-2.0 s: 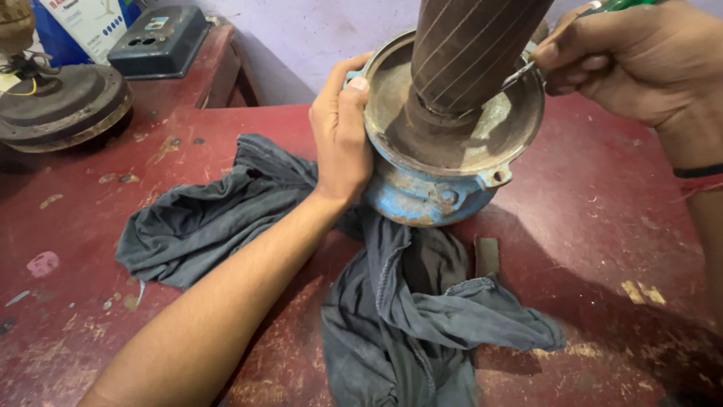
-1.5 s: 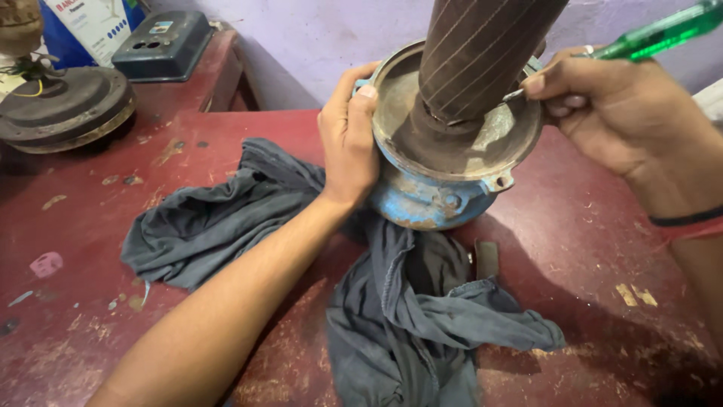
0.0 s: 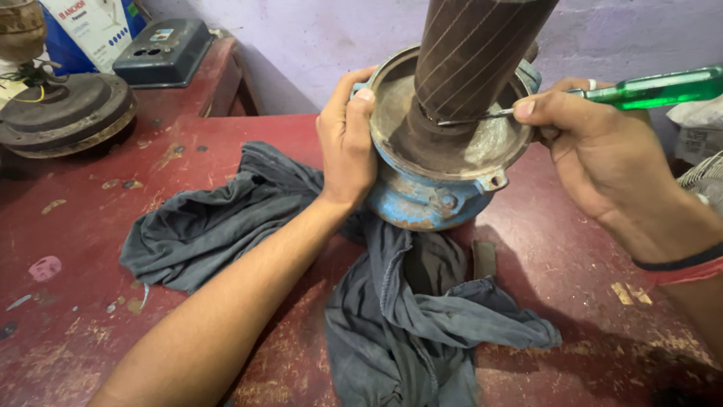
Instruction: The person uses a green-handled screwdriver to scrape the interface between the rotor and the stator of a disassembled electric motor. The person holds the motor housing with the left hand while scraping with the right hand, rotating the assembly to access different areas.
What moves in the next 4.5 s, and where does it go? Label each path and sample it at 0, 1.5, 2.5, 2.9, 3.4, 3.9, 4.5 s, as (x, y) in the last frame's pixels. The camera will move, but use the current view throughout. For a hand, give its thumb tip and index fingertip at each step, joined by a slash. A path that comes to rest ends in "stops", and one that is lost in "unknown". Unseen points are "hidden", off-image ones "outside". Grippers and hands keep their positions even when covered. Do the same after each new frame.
green-handled screwdriver: (604, 96) (595, 139) (601, 145) (492, 352) (647, 204) (622, 66) (617, 73)
right hand: (536, 108)/(547, 113) (522, 120)/(508, 121) (532, 138)/(525, 143) (436, 324)/(426, 310) (586, 228)/(564, 220) (562, 94)/(572, 93) (543, 98)/(559, 103)

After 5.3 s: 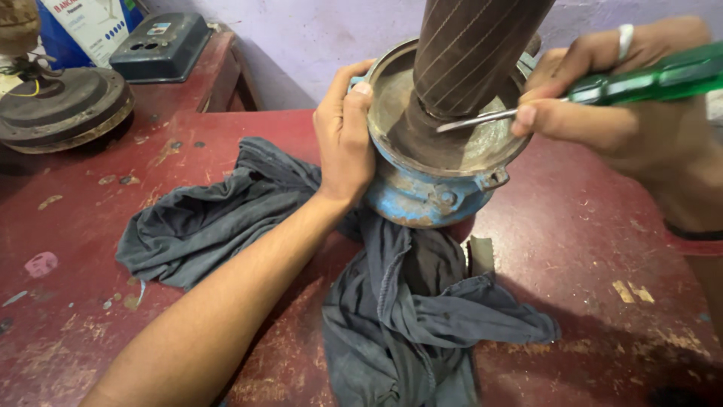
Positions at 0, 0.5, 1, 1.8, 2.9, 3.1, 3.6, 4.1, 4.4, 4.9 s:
green-handled screwdriver: (599, 90) (603, 93) (589, 102) (590, 105) (562, 156) (556, 160) (557, 165) (540, 168) (534, 163) (564, 167)
right hand: (519, 106)/(539, 108) (536, 101)/(554, 110) (521, 100)/(536, 109) (515, 106)/(525, 115) (498, 131)/(517, 149) (501, 135)/(518, 146) (490, 131)/(513, 148) (485, 140)/(498, 145) (480, 143)/(487, 146) (507, 143)/(523, 152)

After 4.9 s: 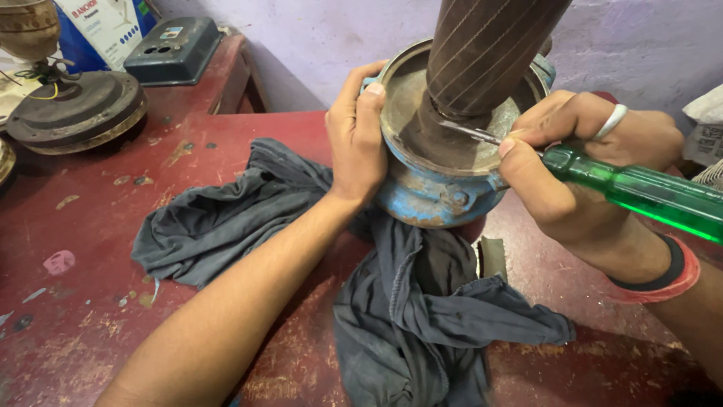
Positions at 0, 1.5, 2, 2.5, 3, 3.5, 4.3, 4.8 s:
green-handled screwdriver: (576, 167) (567, 164) (557, 161) (568, 162) (559, 159) (542, 170) (569, 157) (562, 170)
right hand: (518, 144)/(534, 152) (492, 128)/(513, 148) (504, 137)/(513, 151) (503, 134)/(519, 152) (501, 127)/(507, 138) (476, 139)/(490, 154) (508, 132)/(521, 143) (502, 138)/(514, 151)

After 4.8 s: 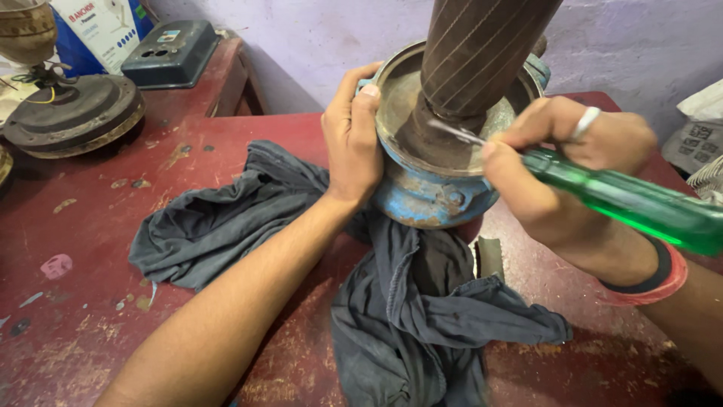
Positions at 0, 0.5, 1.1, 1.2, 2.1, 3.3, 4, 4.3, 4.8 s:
green-handled screwdriver: (556, 171) (590, 149) (612, 87) (624, 80) (612, 93) (604, 95) (599, 114) (605, 108) (614, 103)
right hand: (497, 139)/(509, 152) (515, 123)/(519, 128) (547, 100)/(550, 105) (546, 96)/(553, 105) (541, 101)/(547, 106) (530, 105)/(539, 115) (527, 110)/(534, 112) (528, 107)/(535, 111) (535, 104)/(545, 125)

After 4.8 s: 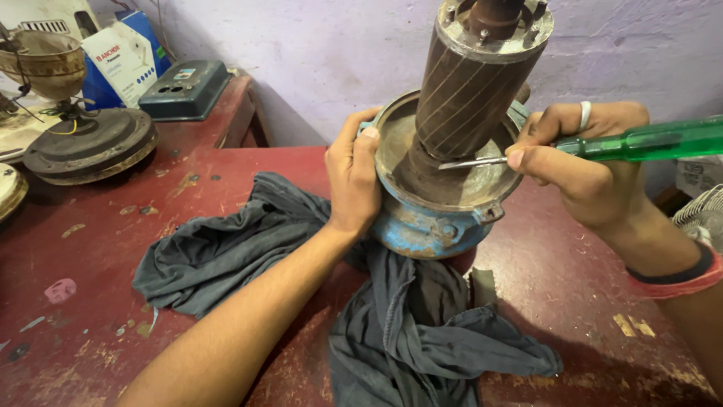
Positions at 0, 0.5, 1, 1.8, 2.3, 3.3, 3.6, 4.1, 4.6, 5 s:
green-handled screwdriver: (585, 148) (588, 147) (580, 146) (583, 136) (580, 150) (577, 240) (583, 264) (554, 231) (343, 41) (345, 55)
left hand: (368, 131)/(382, 115) (369, 130)/(383, 114) (368, 131)/(382, 114) (368, 129)/(384, 114) (369, 130)/(385, 115) (372, 126)/(373, 102) (480, 243)/(508, 199) (461, 208)/(485, 187) (378, 77)/(381, 81) (387, 83)/(380, 86)
right hand: (516, 147)/(526, 166) (520, 144)/(530, 163) (515, 154)/(517, 153) (513, 155)/(514, 153) (514, 154)/(518, 171) (506, 209)/(525, 202) (515, 221)/(527, 214) (523, 264)/(566, 212) (489, 236)/(509, 206) (480, 244)/(508, 206)

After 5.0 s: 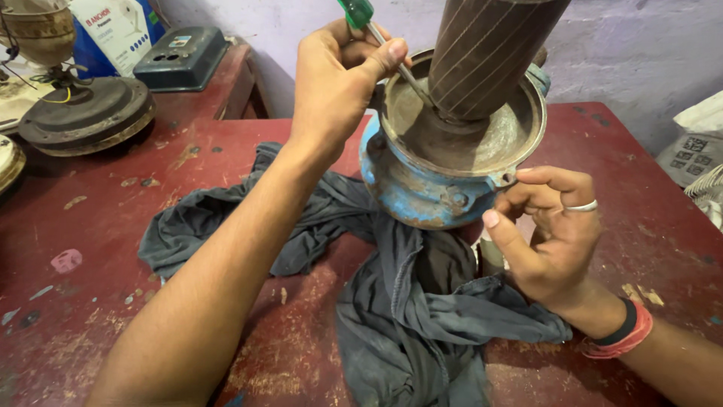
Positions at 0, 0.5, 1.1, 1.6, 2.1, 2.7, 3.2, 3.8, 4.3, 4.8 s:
green-handled screwdriver: (356, 10) (365, 13) (360, 18) (360, 17) (352, 16) (337, 10) (474, 175) (544, 215) (551, 164) (534, 177)
left hand: (401, 43)/(392, 46) (396, 43)/(396, 48) (404, 45)/(395, 48) (401, 44)/(392, 51) (395, 41)/(389, 48) (380, 37)/(370, 41) (444, 133)/(454, 119) (415, 118)/(417, 57) (391, 112)/(405, 73) (391, 113)/(406, 84)
right hand: (493, 216)/(526, 175) (477, 224)/(522, 177) (473, 225)/(521, 177) (472, 224)/(519, 178) (473, 226)/(519, 178) (481, 219)/(521, 178) (488, 247)/(550, 195) (539, 218)/(559, 199) (562, 156)/(569, 145) (531, 183)/(536, 157)

